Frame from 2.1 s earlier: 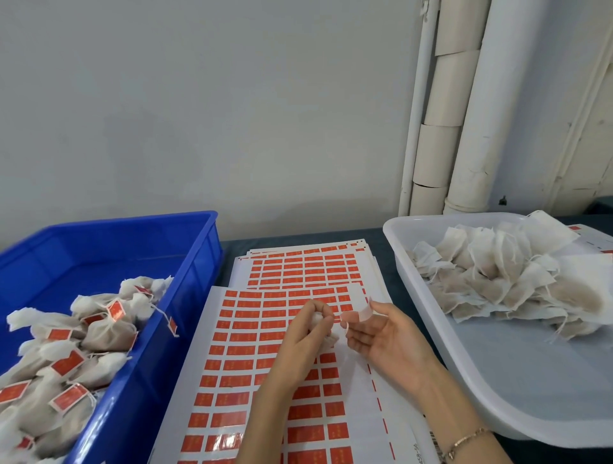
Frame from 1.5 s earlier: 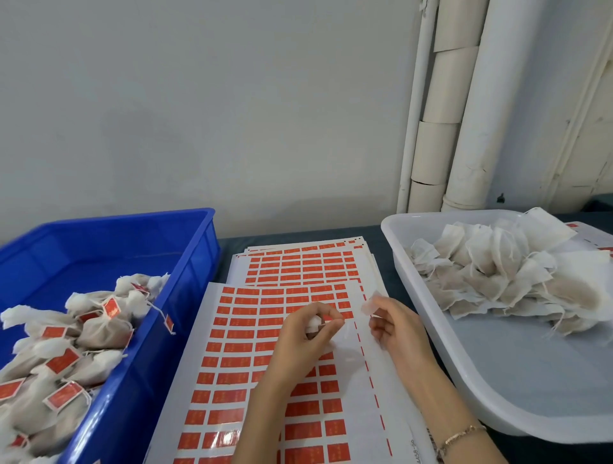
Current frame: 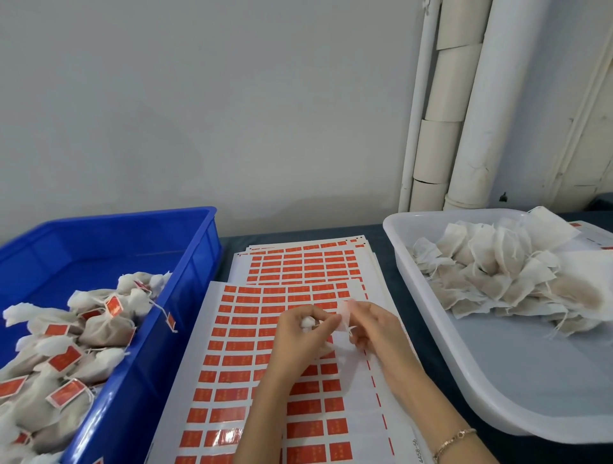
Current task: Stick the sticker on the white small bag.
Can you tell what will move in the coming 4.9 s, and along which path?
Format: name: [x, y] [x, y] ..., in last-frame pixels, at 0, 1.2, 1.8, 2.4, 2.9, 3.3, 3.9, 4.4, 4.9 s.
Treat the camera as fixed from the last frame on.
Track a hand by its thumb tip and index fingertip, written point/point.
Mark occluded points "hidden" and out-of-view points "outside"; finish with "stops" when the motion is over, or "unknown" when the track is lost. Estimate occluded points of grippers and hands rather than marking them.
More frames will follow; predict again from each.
small white tea bag: [314, 331] [316, 335] [319, 336] [317, 342] [316, 344] [315, 344] [317, 336] [321, 327] [325, 334]
red sticker: [343, 314] [341, 316] [347, 314] [338, 317] [335, 317] [336, 319] [343, 324] [356, 317] [282, 317]
left hand: [339, 312]/[338, 323] [337, 309]/[339, 321] [345, 314]/[348, 319] [330, 310]/[334, 321] [326, 309]/[329, 328] [327, 308]/[331, 323] [343, 316]/[343, 322] [327, 319]/[333, 304] [331, 321]/[332, 324]
right hand: [346, 299]/[343, 305] [346, 311]/[347, 310] [349, 310]/[349, 305] [342, 318]/[345, 303] [338, 324]/[336, 308] [339, 326]/[334, 310] [341, 317]/[343, 314] [354, 305]/[356, 301] [321, 336]/[324, 322]

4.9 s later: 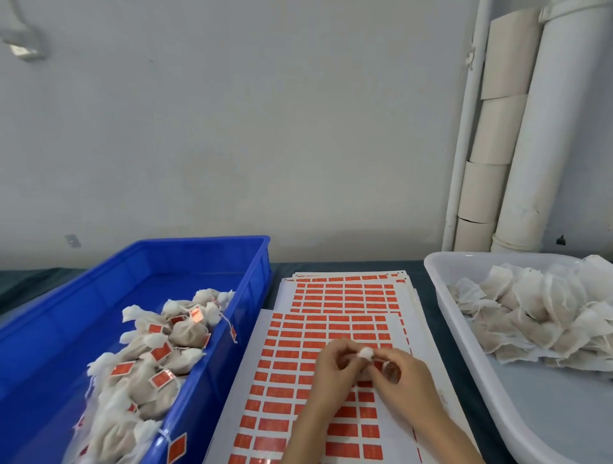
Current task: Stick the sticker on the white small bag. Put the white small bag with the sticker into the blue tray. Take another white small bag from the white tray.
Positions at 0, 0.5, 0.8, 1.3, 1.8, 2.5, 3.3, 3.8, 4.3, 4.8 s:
small white tea bag: [365, 360] [277, 312] [169, 299] hidden hidden hidden hidden [165, 331] stops
red sticker: [328, 338] [244, 325] [184, 316] hidden hidden hidden hidden [182, 339] stops
small white tea bag: hidden hidden hidden hidden hidden hidden [539, 299] [372, 378] [349, 399] [347, 401]
left hand: [371, 349]/[372, 352] [276, 298]/[281, 293] [169, 284]/[176, 283] [243, 286]/[238, 263] [494, 326]/[502, 321] [579, 374]/[581, 344] [533, 313]/[517, 296] [381, 357]/[371, 356] [366, 355]/[354, 357] [365, 363]/[364, 367]
right hand: [361, 363]/[364, 349] [267, 313]/[272, 313] [163, 286]/[177, 290] [249, 339]/[246, 328] [549, 337]/[539, 333] [589, 329]/[579, 319] [526, 293]/[525, 287] [390, 344]/[385, 333] [364, 366]/[361, 359] [363, 370]/[363, 363]

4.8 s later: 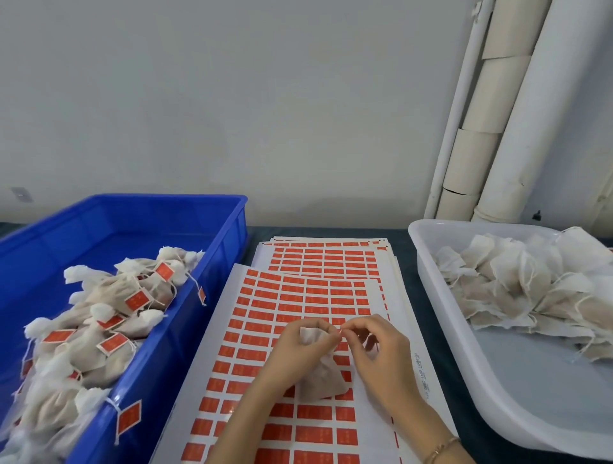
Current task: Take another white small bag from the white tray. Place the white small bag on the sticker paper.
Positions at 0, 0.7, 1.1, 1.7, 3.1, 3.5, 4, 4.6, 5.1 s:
small white tea bag: [321, 365] [322, 366] [324, 367] [328, 368] [317, 320] [337, 321] [336, 325] [337, 342] [336, 341]
left hand: [341, 328]/[341, 332] [339, 326]/[342, 332] [339, 326]/[341, 332] [344, 328]/[347, 333] [320, 327]/[318, 300] [345, 337]/[347, 327] [334, 313]/[347, 315] [338, 318]/[341, 321] [332, 318]/[334, 322]
right hand: [339, 335]/[340, 328] [348, 329]/[352, 320] [354, 326]/[358, 319] [365, 321]/[372, 315] [334, 338]/[333, 340] [336, 337]/[335, 338] [352, 323]/[348, 328] [341, 328]/[342, 316] [346, 326]/[359, 320]

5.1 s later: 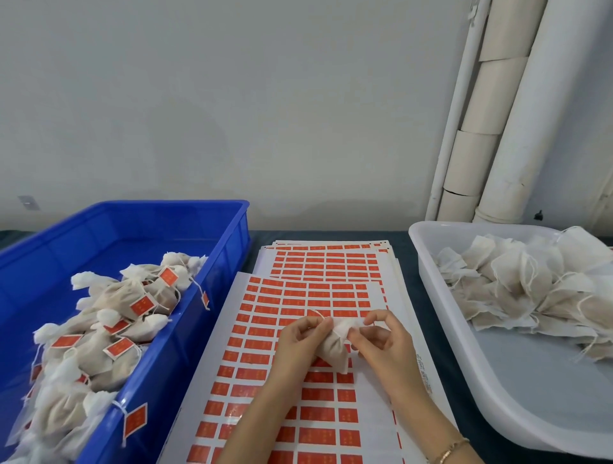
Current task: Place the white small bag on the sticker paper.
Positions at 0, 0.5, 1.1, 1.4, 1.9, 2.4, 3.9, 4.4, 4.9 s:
small white tea bag: [338, 343] [332, 344] [337, 346] [338, 346] [341, 342] [342, 342] [328, 352] [332, 350] [327, 348]
left hand: [334, 320]/[336, 324] [328, 318]/[335, 322] [340, 319]/[347, 326] [338, 318]/[348, 323] [339, 319]/[337, 314] [340, 320]/[347, 320] [334, 327]/[346, 321] [349, 328]/[355, 331] [338, 320]/[347, 316]
right hand: [347, 328]/[360, 322] [342, 338]/[345, 337] [339, 339]/[340, 326] [343, 343]/[344, 326] [345, 343]/[350, 323] [345, 345]/[350, 323] [355, 325]/[359, 323] [373, 319]/[376, 314] [374, 322]/[380, 307]

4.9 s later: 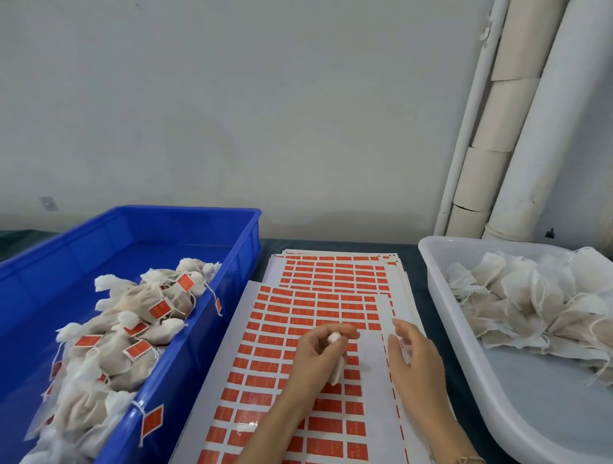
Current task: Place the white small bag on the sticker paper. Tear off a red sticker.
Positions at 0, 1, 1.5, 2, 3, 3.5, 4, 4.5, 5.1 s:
small white tea bag: [336, 360] [333, 364] hidden hidden hidden [344, 316] [319, 311] [328, 333] [328, 332]
red sticker: [374, 326] [374, 326] [374, 326] [369, 314] [369, 315] [358, 311] [342, 308] [383, 317] [383, 323]
sheet of red stickers: [301, 373] [304, 357] [305, 352] [301, 356] stops
left hand: [348, 332]/[356, 329] [341, 334]/[355, 332] [375, 312]/[370, 296] [377, 320]/[371, 303] [375, 316]/[371, 306] [363, 304]/[361, 302] [344, 297]/[340, 299] [353, 300]/[358, 305] [352, 307]/[357, 306]
right hand: [383, 335]/[389, 320] [381, 322]/[396, 309] [381, 317]/[382, 312] [379, 314]/[374, 311] [379, 312]/[376, 308] [379, 314]/[376, 316] [377, 313]/[392, 293] [382, 306]/[386, 298] [377, 308]/[358, 307]

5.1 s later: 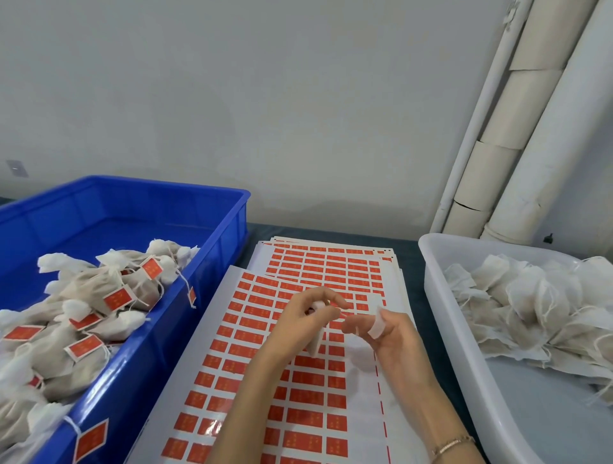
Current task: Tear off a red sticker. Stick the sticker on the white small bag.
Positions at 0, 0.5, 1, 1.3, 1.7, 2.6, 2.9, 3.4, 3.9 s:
small white tea bag: [315, 333] [315, 335] [327, 327] [326, 327] [323, 330] [318, 331] [316, 332] [320, 334] [323, 339]
red sticker: [377, 326] [384, 316] [362, 324] [358, 326] [359, 323] [355, 313] [350, 310] [357, 313] [359, 319]
left hand: [344, 307]/[349, 306] [350, 312]/[347, 311] [367, 320]/[366, 319] [363, 317]/[362, 317] [359, 316]/[356, 316] [352, 303]/[351, 310] [346, 300]/[346, 304] [353, 304]/[353, 312] [358, 310]/[360, 316]
right hand: [372, 308]/[350, 306] [384, 305]/[377, 308] [362, 315]/[362, 314] [362, 315]/[362, 316] [363, 316]/[364, 316] [369, 307]/[365, 307] [361, 320]/[362, 315] [369, 312]/[368, 311] [364, 314]/[365, 307]

